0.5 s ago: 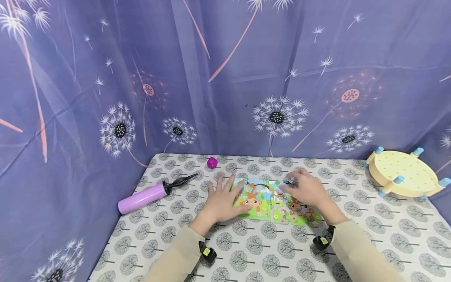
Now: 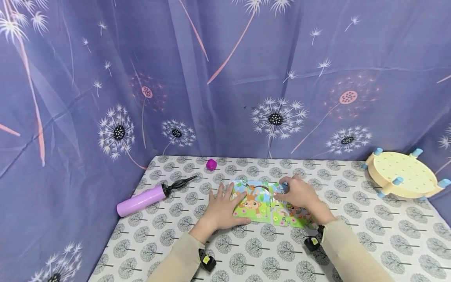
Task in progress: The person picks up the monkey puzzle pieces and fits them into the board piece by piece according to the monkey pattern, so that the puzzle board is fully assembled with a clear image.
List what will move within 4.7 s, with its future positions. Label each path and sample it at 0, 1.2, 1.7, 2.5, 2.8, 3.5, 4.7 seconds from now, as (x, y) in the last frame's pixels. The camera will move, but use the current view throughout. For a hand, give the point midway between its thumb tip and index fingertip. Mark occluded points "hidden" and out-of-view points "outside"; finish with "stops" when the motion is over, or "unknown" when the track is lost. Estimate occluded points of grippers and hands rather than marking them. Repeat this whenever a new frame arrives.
puzzle corner piece with sky and green leaves: (278, 188) (276, 188) (274, 186) (250, 189) (242, 187) stops
right hand: (279, 190) (281, 186) (280, 183) (256, 185) (249, 184) (245, 183) (294, 183)

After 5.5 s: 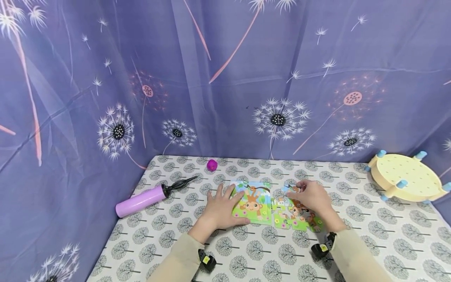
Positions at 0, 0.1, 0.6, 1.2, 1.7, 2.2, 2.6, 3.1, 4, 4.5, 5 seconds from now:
puzzle edge piece with branch and monkey tail: (290, 189) (291, 189) (291, 188) (290, 187) (292, 187) (285, 186) (272, 188) (255, 189) stops
right hand: (294, 192) (293, 191) (294, 191) (298, 188) (300, 187) (293, 184) (279, 185) (263, 187) (256, 186) (258, 186) (270, 184)

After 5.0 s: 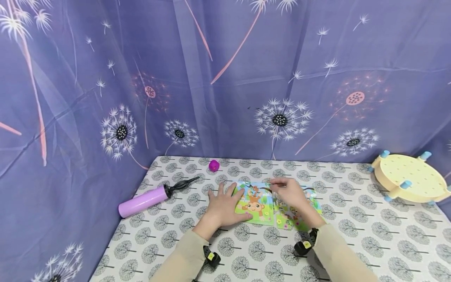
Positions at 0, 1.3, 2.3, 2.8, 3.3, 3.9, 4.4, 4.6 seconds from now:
puzzle corner piece with sky and branch tip: (309, 193) (309, 193) (310, 193) (310, 191) (311, 190) (307, 187) (292, 188) (285, 190)
left hand: (251, 201) (253, 201) (264, 206) unknown
right hand: (272, 184) (312, 184) (310, 192) (312, 191) (317, 187) (313, 183) (298, 184) (291, 185)

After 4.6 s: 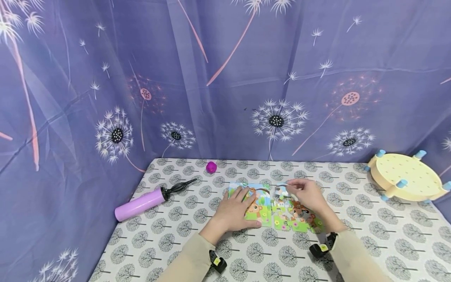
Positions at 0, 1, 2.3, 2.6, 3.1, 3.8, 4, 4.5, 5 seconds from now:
puzzle corner piece with sky and branch tip: (282, 190) (262, 192) stops
right hand: (288, 186) (267, 188) (272, 187) (278, 192) (284, 206) (285, 207) (285, 205) (285, 203) (283, 200)

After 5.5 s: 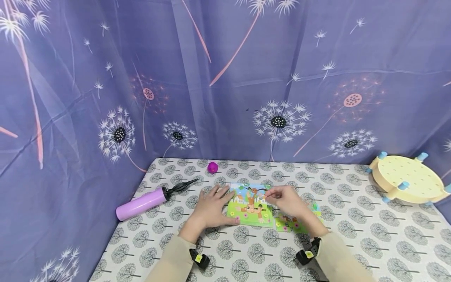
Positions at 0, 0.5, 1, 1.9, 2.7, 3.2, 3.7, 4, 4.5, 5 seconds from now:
puzzle edge piece with white fence: (261, 200) (242, 201) stops
left hand: (240, 205) (240, 206) (241, 206) (242, 207) (243, 208) (246, 209) stops
right hand: (267, 199) (250, 199) (245, 199) (253, 198) (287, 193) (298, 209) (299, 211) (300, 211) (296, 208) (296, 206)

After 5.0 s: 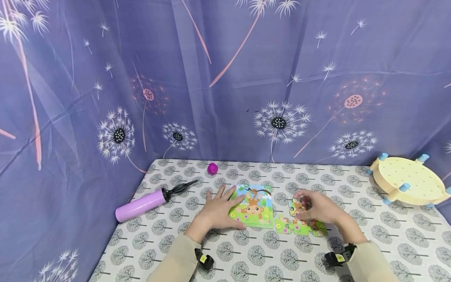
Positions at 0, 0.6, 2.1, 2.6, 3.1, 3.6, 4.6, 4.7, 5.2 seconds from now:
puzzle piece with monkey face: (298, 207) (299, 209) (253, 203) stops
right hand: (296, 208) (298, 203) (259, 199) (255, 199) (256, 200) (266, 201) (316, 208) stops

